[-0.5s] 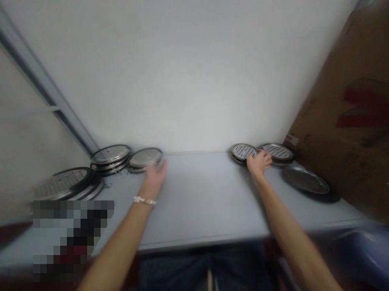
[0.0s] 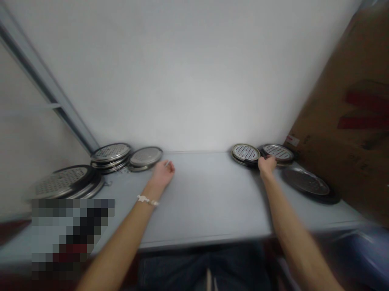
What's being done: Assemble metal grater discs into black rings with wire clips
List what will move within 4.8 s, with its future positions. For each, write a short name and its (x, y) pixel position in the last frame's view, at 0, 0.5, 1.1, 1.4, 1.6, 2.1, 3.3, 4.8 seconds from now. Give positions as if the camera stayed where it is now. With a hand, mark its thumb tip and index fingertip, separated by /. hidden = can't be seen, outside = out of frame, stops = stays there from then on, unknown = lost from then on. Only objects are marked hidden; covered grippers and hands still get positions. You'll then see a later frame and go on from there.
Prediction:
small perforated metal disc: (246, 152) (245, 152) (202, 170) (201, 175) (195, 174) (188, 180) (199, 189) (203, 165)
olive-green metal dish: (246, 154) (245, 153) (202, 171) (201, 175) (195, 175) (188, 180) (199, 190) (203, 166)
black plastic ring holder: (250, 161) (250, 161) (212, 172) (210, 175) (209, 174) (213, 170) (214, 161) (214, 161)
right hand: (261, 158)/(266, 156) (263, 155)/(264, 153) (222, 163)/(220, 161) (219, 168)/(217, 165) (221, 168)/(219, 165) (226, 165)/(227, 161) (207, 174)/(208, 178) (209, 168)/(211, 168)

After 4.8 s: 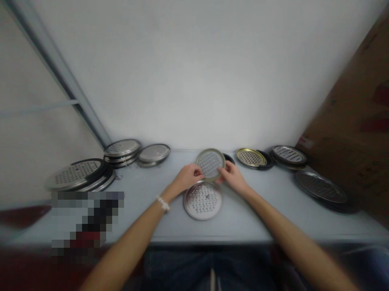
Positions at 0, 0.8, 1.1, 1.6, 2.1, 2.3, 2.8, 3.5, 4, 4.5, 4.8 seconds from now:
small perforated metal disc: (210, 164) (209, 164) (210, 163) (209, 165) (209, 166) (208, 166) (208, 177) (206, 179) stops
olive-green metal dish: (210, 165) (209, 165) (210, 163) (209, 166) (209, 167) (208, 167) (208, 178) (206, 180) stops
left hand: (204, 177)/(202, 177) (200, 177)/(201, 178) (200, 173)/(200, 174) (201, 170)/(201, 169) (202, 169)/(201, 170) (201, 169)/(201, 170) (204, 168)/(204, 165) (199, 166)/(204, 167) stops
right hand: (217, 167)/(218, 167) (216, 168)/(219, 169) (216, 167)/(218, 169) (216, 167)/(218, 170) (215, 167)/(218, 170) (215, 167)/(217, 170) (217, 166)/(217, 172) (216, 168)/(212, 172) stops

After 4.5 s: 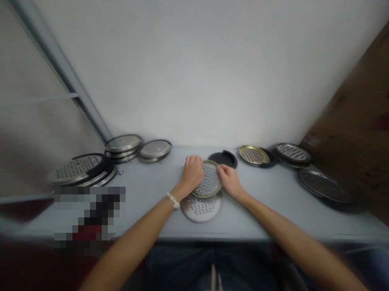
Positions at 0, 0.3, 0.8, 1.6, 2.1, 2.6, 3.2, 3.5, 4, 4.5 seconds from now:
small perforated metal disc: (207, 179) (207, 178) (206, 177) (203, 168) (194, 161) (191, 159) (192, 159) (195, 161) stops
olive-green metal dish: (207, 179) (207, 178) (207, 178) (216, 171) (221, 162) (217, 158) (225, 155) (227, 156) (223, 155) (220, 154)
large silver grater disc: (201, 203) (201, 203) (201, 203) (201, 203) (201, 203) (201, 203) (201, 203) (201, 203) (203, 201) (209, 199)
left hand: (201, 162)/(203, 166) (200, 160)/(203, 164) (206, 163)/(205, 164) (199, 155)/(198, 156) (187, 150)/(187, 153) (184, 150)/(183, 152) (188, 152)/(184, 153) (193, 158)/(183, 153) (204, 171)/(201, 170) (206, 176)/(202, 178)
right hand: (217, 166)/(212, 171) (218, 166)/(213, 170) (218, 164)/(213, 170) (225, 159)/(220, 163) (231, 158)/(230, 157) (229, 159)/(228, 158) (234, 154)/(238, 156) (234, 156)/(238, 156) (235, 160)/(240, 155) (230, 161)/(229, 161)

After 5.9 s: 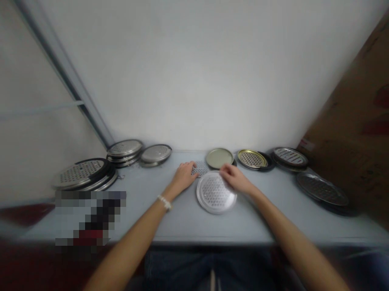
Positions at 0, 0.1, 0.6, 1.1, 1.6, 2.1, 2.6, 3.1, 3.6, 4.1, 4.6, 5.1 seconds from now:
small perforated metal disc: (198, 171) (197, 171) (195, 168) (195, 166) (199, 167) (201, 166) (203, 165) (205, 167) (210, 169) (212, 168) stops
olive-green metal dish: (219, 158) (219, 158) (219, 158) (219, 158) (220, 159) (224, 160) (220, 162) (222, 164) (220, 166) (215, 168) (212, 167) (211, 166)
large silver grater disc: (216, 192) (218, 187) (226, 188) (224, 197) stops
black plastic ring holder: (221, 166) (221, 166) (221, 166) (221, 166) (221, 166) (223, 169) (222, 172) (225, 173) (229, 170) (229, 159) stops
left hand: (198, 173)/(197, 169) (197, 173)/(196, 168) (194, 171)/(192, 166) (195, 168)/(194, 165) (198, 170)/(197, 166) (197, 169)/(198, 164) (200, 170)/(200, 165) (202, 171)/(202, 166) (205, 173)/(207, 168) (206, 173)/(207, 168) (203, 171)/(204, 163) (202, 167)/(198, 158)
right hand: (221, 173)/(221, 174) (224, 168)/(225, 170) (229, 172)/(227, 172) (229, 165)/(231, 172) (228, 165)/(229, 167) (236, 162)/(239, 160) (230, 164)/(231, 161) (232, 167)/(233, 169) (233, 169)/(232, 162) (228, 169)/(228, 164) (226, 169)/(225, 162) (224, 166)/(227, 159)

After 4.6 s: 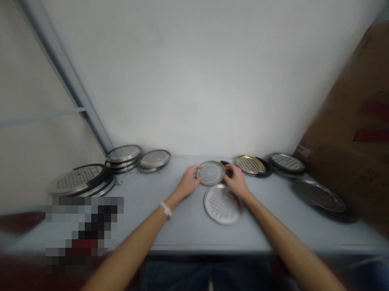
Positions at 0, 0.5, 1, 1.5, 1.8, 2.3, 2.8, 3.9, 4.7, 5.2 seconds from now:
small perforated metal disc: (210, 173) (210, 171) (209, 174) (210, 175) (210, 177) (211, 181) stops
olive-green metal dish: (211, 173) (210, 172) (209, 175) (210, 176) (210, 177) (211, 183) stops
left hand: (201, 177)/(202, 169) (201, 173)/(197, 163) (199, 171)/(199, 167) (200, 173)/(200, 170) (201, 174)/(199, 173) (205, 176)/(202, 177) (206, 177)/(203, 178) (204, 178)/(203, 180) (209, 175)/(211, 166) (210, 175)/(211, 167)

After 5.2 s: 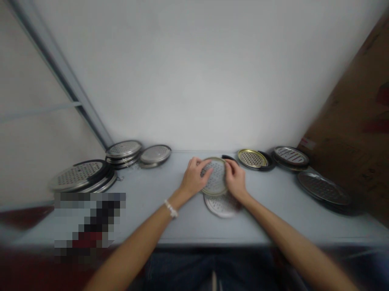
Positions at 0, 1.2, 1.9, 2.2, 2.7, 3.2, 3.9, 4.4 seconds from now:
small perforated metal disc: (213, 175) (217, 169) (215, 171) (216, 171) (215, 171) (216, 170) (229, 159) (233, 160)
olive-green metal dish: (213, 176) (217, 170) (215, 172) (216, 172) (215, 172) (216, 171) (229, 160) (233, 160)
large silver grater disc: (223, 198) (223, 198) (223, 198) (223, 198) (223, 198) (223, 198) (223, 200) (208, 168)
left hand: (211, 169)/(212, 161) (205, 165)/(203, 155) (208, 166)/(207, 167) (207, 165)/(207, 170) (210, 170)/(206, 166) (213, 179)/(207, 162) (214, 184)/(212, 185) (196, 159)/(193, 159)
right hand: (227, 164)/(222, 161) (233, 160)/(229, 159) (230, 161)/(226, 160) (230, 161)/(227, 160) (222, 166)/(224, 160) (222, 166)/(225, 159) (241, 156)/(240, 158) (247, 155)/(248, 162)

